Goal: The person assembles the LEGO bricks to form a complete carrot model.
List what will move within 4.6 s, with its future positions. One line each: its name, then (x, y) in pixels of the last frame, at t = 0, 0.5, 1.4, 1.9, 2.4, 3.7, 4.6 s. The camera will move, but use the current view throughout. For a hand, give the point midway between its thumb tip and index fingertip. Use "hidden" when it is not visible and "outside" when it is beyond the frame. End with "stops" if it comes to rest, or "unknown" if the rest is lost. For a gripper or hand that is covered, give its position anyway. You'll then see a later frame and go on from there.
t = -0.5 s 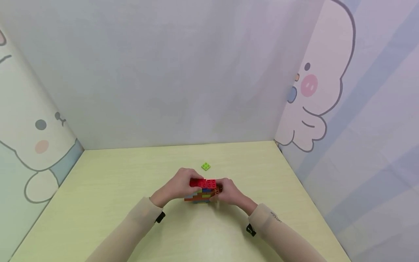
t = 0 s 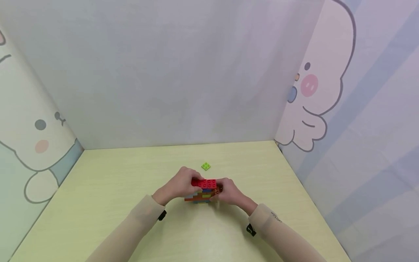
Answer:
left hand: (203, 189) (202, 190) (201, 191) (202, 191) (204, 190) (180, 173) (182, 175)

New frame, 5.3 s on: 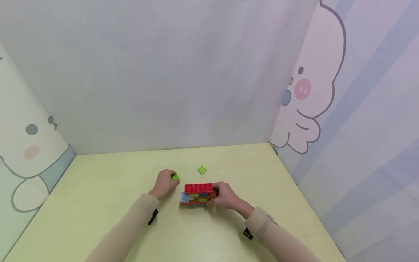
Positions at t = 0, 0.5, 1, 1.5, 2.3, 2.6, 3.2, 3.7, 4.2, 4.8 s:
lime green LEGO plate: (175, 178) (175, 176) (176, 178) (180, 185) (184, 188) stops
left hand: (177, 180) (176, 179) (178, 181) (183, 188) (187, 190) (187, 191) (187, 191) (188, 192) (189, 193) (190, 201)

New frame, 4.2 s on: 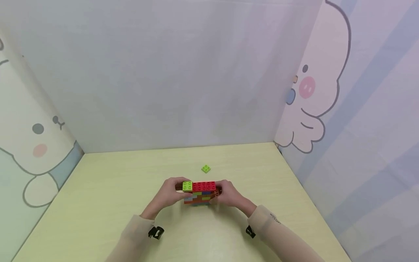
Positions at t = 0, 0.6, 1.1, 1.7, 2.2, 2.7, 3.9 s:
lime green LEGO plate: (206, 169) (206, 169) (206, 169) (206, 169) (206, 169) (205, 168) (215, 173)
left hand: (192, 192) (193, 200) stops
right hand: (208, 199) (208, 198) (209, 200) (219, 187) (212, 174) (205, 170) (214, 177)

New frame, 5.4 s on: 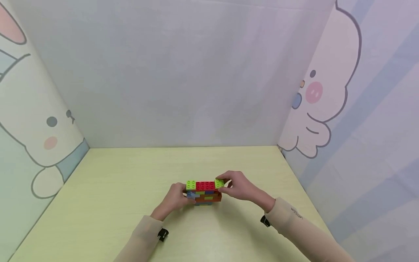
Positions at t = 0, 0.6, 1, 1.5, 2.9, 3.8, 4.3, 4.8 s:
multicolored LEGO model: (204, 194) (204, 194) (204, 194) (204, 193) (204, 194) (204, 190) (203, 185) (202, 181)
lime green LEGO plate: (191, 185) (191, 185) (191, 185) (191, 185) (191, 186) (191, 179) (190, 171) (190, 165)
lime green LEGO plate: (219, 183) (218, 183) (219, 183) (218, 184) (218, 185) (218, 178) (215, 171) (213, 164)
left hand: (195, 200) (194, 200) (194, 200) (195, 200) (194, 200) (193, 195) (192, 188) (190, 183)
right hand: (217, 188) (215, 189) (215, 189) (214, 190) (213, 198) (213, 194) (213, 186) (212, 182)

